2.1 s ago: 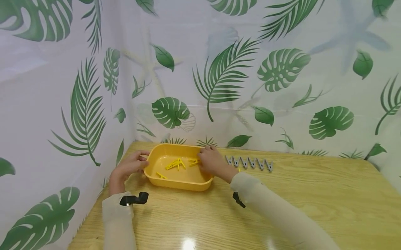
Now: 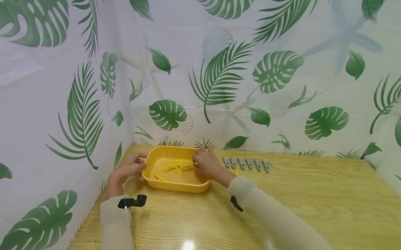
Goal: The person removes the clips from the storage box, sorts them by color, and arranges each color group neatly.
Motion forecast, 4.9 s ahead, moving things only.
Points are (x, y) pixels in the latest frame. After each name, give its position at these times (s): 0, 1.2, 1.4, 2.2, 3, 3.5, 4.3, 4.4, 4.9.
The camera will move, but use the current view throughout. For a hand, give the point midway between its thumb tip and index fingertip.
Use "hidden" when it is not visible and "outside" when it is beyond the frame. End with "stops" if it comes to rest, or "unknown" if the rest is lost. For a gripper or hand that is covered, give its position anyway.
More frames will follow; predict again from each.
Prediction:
yellow plastic clip: (187, 164) (224, 159) (233, 163) (245, 175) stops
right hand: (202, 161) (234, 162) (243, 166) (251, 178) (249, 181) (249, 181) (232, 167) (225, 165) (190, 169)

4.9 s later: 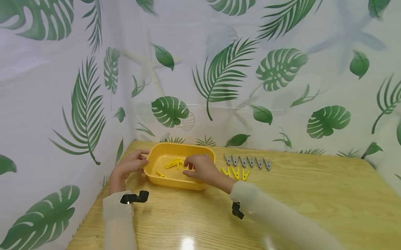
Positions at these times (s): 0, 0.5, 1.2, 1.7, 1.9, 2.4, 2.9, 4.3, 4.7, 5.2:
yellow plastic clip: (161, 174) (161, 174) (162, 173) (172, 169) (177, 169) (188, 166) (208, 166) (256, 169) (256, 171) (256, 174)
right hand: (192, 166) (177, 170) (178, 171) (189, 165) (191, 163) (202, 162) (219, 162) (264, 170) (263, 173) (262, 176)

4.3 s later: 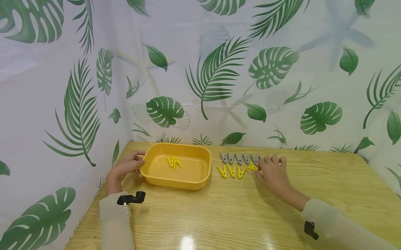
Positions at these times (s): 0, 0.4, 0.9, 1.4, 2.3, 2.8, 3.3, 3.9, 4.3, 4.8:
yellow plastic clip: (251, 167) (251, 169) (251, 171) (248, 172) (245, 172) hidden hidden (247, 173) stops
right hand: (259, 167) (259, 170) (257, 173) (254, 174) (250, 175) (237, 166) (209, 156) (188, 156) stops

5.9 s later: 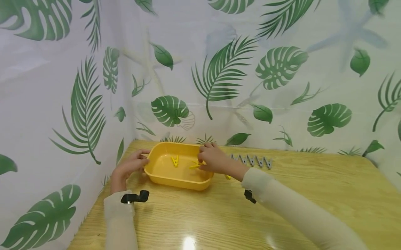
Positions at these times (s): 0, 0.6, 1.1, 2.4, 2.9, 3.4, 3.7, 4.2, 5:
yellow plastic clip: (196, 165) (222, 155) (249, 159) (262, 173) (261, 173) stops
right hand: (207, 163) (230, 157) (255, 162) (265, 175) (263, 177) (261, 175) (257, 170) (229, 157) (189, 160)

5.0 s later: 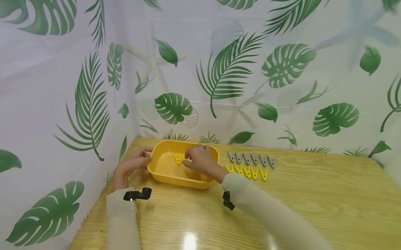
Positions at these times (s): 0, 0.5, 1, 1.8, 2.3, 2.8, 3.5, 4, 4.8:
yellow plastic clip: (178, 160) (177, 160) (178, 158) (181, 158) (195, 154) (237, 153) (273, 164) (277, 174) (274, 175)
right hand: (192, 158) (188, 162) (188, 161) (195, 159) (208, 157) (245, 157) (277, 168) (280, 177) (277, 180)

